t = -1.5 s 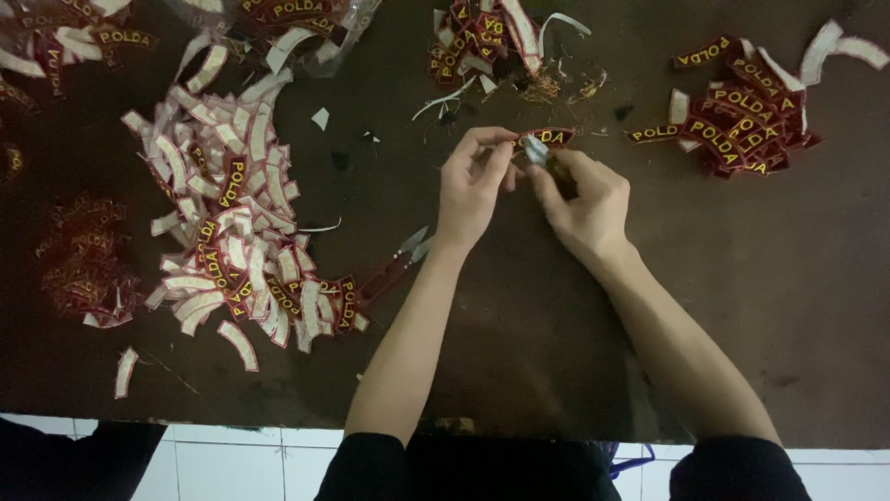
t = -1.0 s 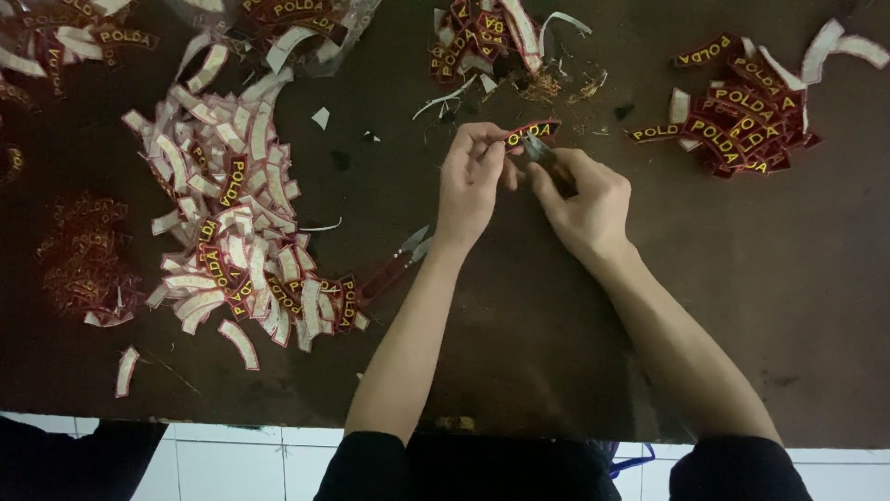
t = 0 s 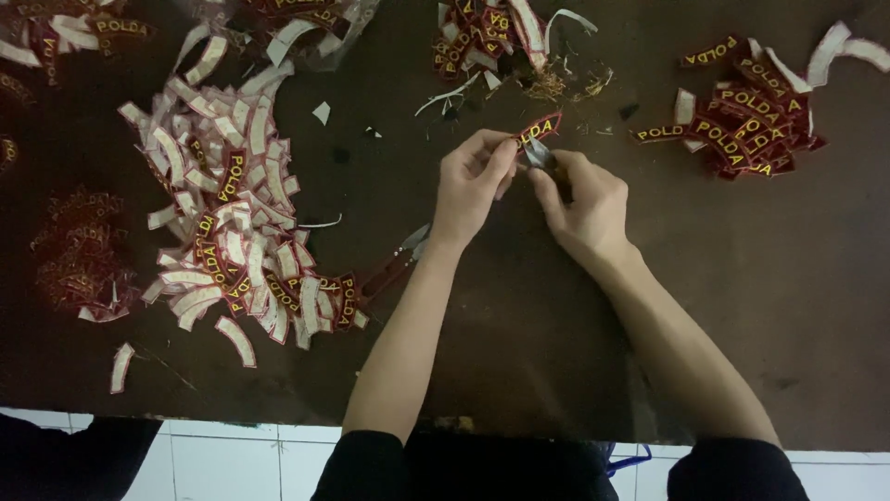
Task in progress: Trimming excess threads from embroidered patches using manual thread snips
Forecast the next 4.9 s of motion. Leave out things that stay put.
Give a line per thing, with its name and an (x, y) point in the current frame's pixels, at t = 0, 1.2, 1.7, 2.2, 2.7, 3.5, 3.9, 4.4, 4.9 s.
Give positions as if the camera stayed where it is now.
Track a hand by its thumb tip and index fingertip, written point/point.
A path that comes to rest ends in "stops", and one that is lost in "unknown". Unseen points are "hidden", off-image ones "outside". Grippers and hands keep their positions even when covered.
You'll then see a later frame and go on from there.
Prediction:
metal thread snips: (548, 163) (554, 155) (557, 155) (582, 167) (566, 174) (574, 147) (598, 166) (550, 156) (547, 157)
maroon POLDA patch: (533, 132) (535, 139) (533, 130) (546, 145) (553, 146) (532, 133) (533, 149) (519, 132) (523, 133)
left hand: (513, 146)/(525, 146) (516, 146)/(528, 140) (515, 147)/(525, 135) (524, 155)/(538, 148) (534, 162)/(547, 155) (516, 149)/(523, 140) (527, 156)/(539, 151) (509, 141)/(522, 136) (514, 144)/(525, 146)
right hand: (536, 170)/(550, 159) (544, 161)/(554, 154) (542, 165)/(562, 155) (549, 167)/(571, 143) (555, 167)/(565, 162) (559, 155)/(576, 132) (575, 155)/(578, 160) (530, 172)/(553, 151) (535, 173)/(554, 151)

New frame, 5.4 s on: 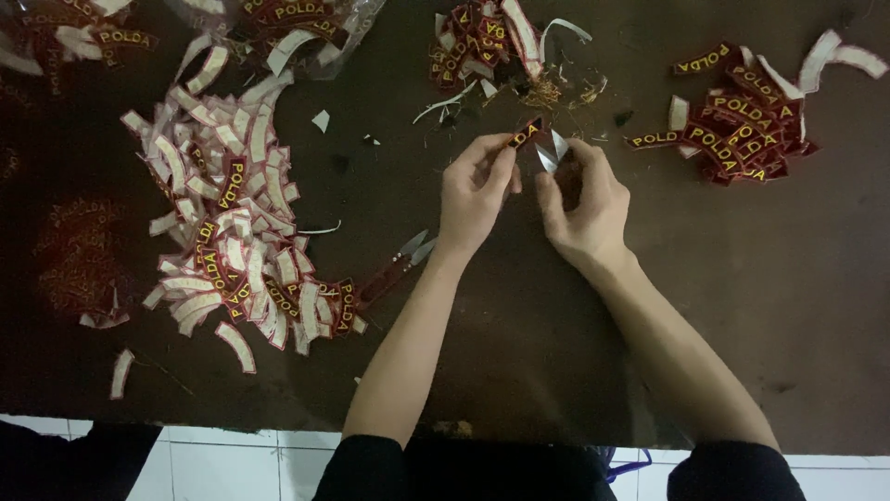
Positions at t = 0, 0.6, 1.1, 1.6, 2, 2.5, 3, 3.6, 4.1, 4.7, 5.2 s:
metal thread snips: (560, 163) (567, 180) (562, 158) (549, 164) (543, 171) (548, 167) (585, 171) (556, 165) (598, 166) (572, 179) (557, 169)
maroon POLDA patch: (517, 139) (538, 164) (512, 142) (514, 141) (512, 148) (515, 148) (528, 157) (511, 152) (526, 161) (529, 169) (510, 152)
left hand: (512, 150)/(525, 145) (538, 173)/(545, 169) (508, 151)/(518, 145) (513, 151)/(521, 145) (512, 152)/(519, 152) (509, 155)/(520, 152) (525, 163)/(535, 157) (508, 157)/(522, 149) (521, 166)/(536, 161) (533, 175)/(542, 166) (509, 156)/(523, 151)
right hand: (543, 175)/(562, 145) (555, 175)/(565, 169) (546, 166)/(568, 146) (531, 174)/(555, 156) (528, 176)/(542, 166) (536, 176)/(549, 163) (568, 163)/(564, 157) (537, 169)/(552, 157) (568, 156)/(568, 151) (562, 169)/(565, 164) (533, 177)/(558, 154)

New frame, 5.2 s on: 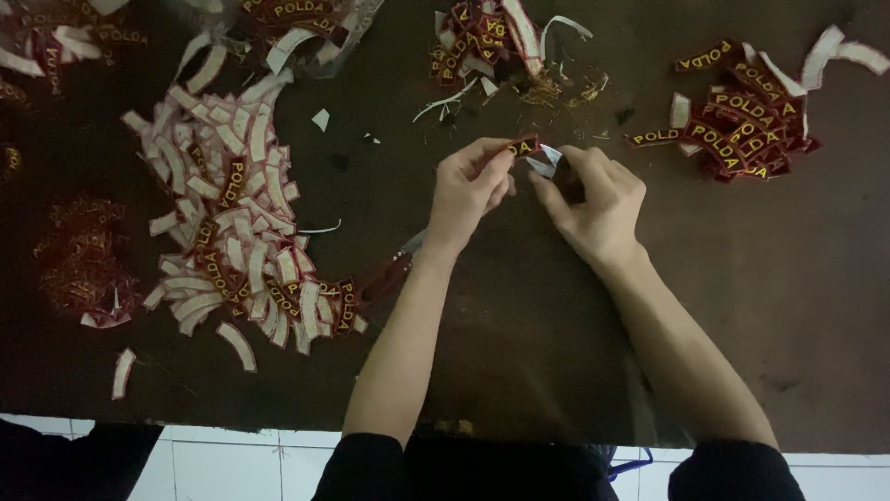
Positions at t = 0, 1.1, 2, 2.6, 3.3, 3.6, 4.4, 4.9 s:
metal thread snips: (558, 167) (578, 186) (554, 170) (570, 163) (554, 167) (553, 171) (602, 155) (596, 161)
maroon POLDA patch: (510, 150) (524, 166) (505, 153) (507, 154) (528, 152) (533, 153) (543, 157) (547, 142)
left hand: (510, 154)/(523, 149) (528, 165)/(536, 165) (513, 154)/(522, 154) (516, 157)/(527, 153) (520, 154)/(530, 145) (519, 158)/(529, 150) (517, 149)/(526, 165) (523, 154)/(528, 157)
right hand: (534, 175)/(559, 152) (553, 167)/(560, 169) (537, 176)/(553, 158) (545, 167)/(563, 156) (532, 176)/(556, 167) (533, 175)/(550, 167) (576, 151)/(579, 174) (562, 156)/(565, 160)

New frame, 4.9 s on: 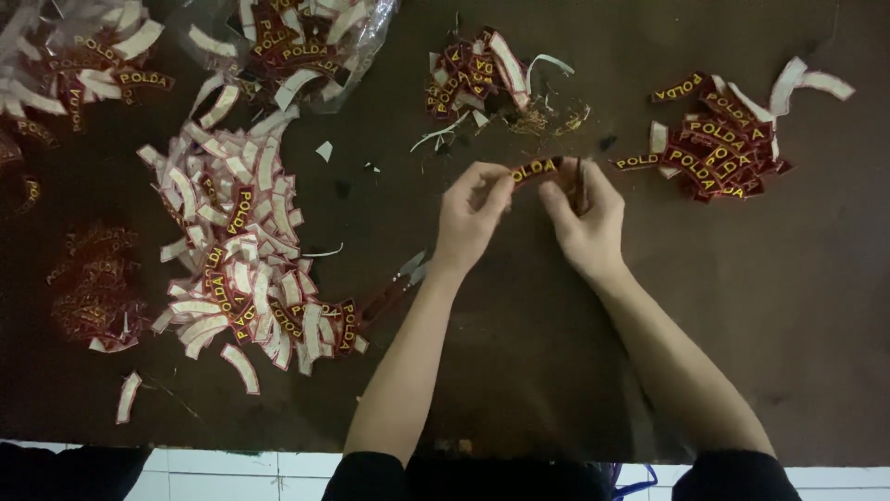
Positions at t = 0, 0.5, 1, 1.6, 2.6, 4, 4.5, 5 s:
metal thread snips: (580, 185) (577, 192) (536, 193) (552, 186) (560, 206) (576, 196) (562, 201) (607, 169)
maroon POLDA patch: (534, 168) (522, 178) (506, 169) (499, 166) (519, 180) (516, 182) (521, 190) (509, 173)
left hand: (511, 179)/(517, 182) (510, 178)/(514, 180) (497, 173)/(500, 170) (491, 171)/(492, 170) (516, 183)/(523, 176) (519, 183)/(526, 173) (524, 193)/(532, 186) (503, 180)/(511, 175)
right hand: (548, 181)/(552, 184) (557, 189)/(560, 202) (522, 201)/(537, 177) (537, 192)/(544, 174) (534, 192)/(533, 182) (546, 186)/(546, 180) (543, 188)/(545, 188) (580, 174)/(574, 180)

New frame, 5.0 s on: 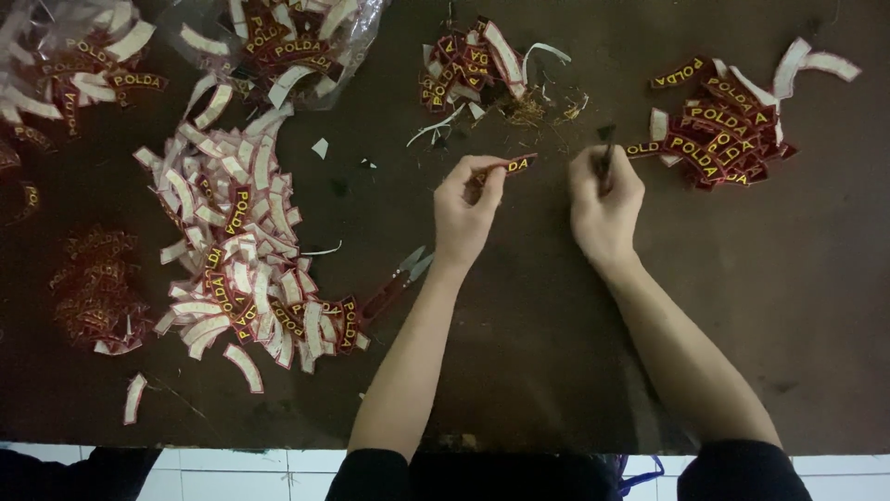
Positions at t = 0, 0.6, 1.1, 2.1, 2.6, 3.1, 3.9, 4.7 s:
metal thread snips: (606, 160) (550, 176) (489, 108) (599, 155) (595, 163) (589, 157) (586, 162) (524, 184)
maroon POLDA patch: (506, 167) (432, 142) (397, 153) (494, 167) (606, 146) (743, 121) stops
maroon POLDA patch: hidden hidden hidden hidden hidden hidden (311, 197) (507, 158)
left hand: (501, 173)/(509, 169) (418, 164)/(427, 153) (393, 173)/(389, 167) (469, 171)/(485, 164) (747, 154)/(730, 91) (312, 205)/(294, 194) (304, 185)/(300, 172) (481, 165)/(486, 169)
right hand: (579, 166)/(573, 172) (530, 181)/(524, 208) (474, 120)/(464, 117) (572, 146)/(553, 152) (572, 148)/(556, 157) (564, 156)/(548, 161) (557, 164)/(543, 163) (511, 197)/(534, 170)

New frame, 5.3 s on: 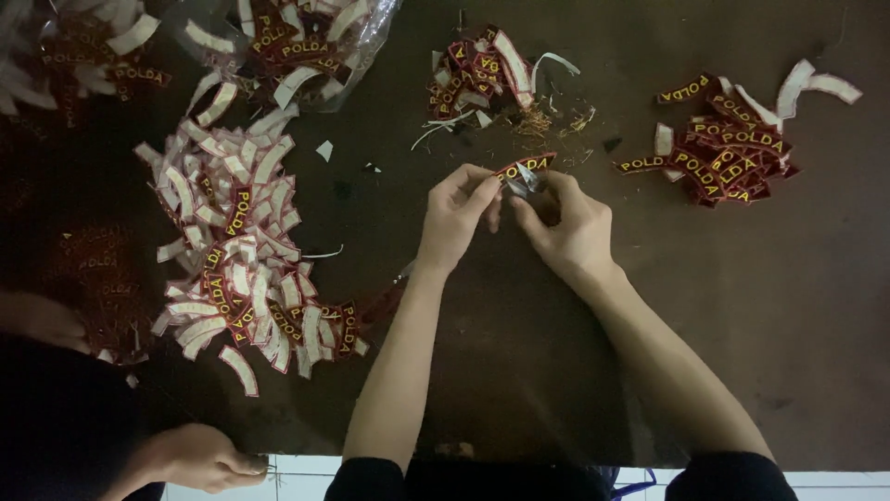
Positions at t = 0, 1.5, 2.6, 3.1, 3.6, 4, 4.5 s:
maroon POLDA patch: (524, 167) (508, 166) (510, 181) (510, 176) stops
left hand: (501, 181)/(506, 189) (497, 183)/(504, 173) (501, 185)/(509, 179) (495, 178)/(506, 174) (491, 174)/(503, 168) (495, 175)/(506, 169) (497, 180)/(504, 183)

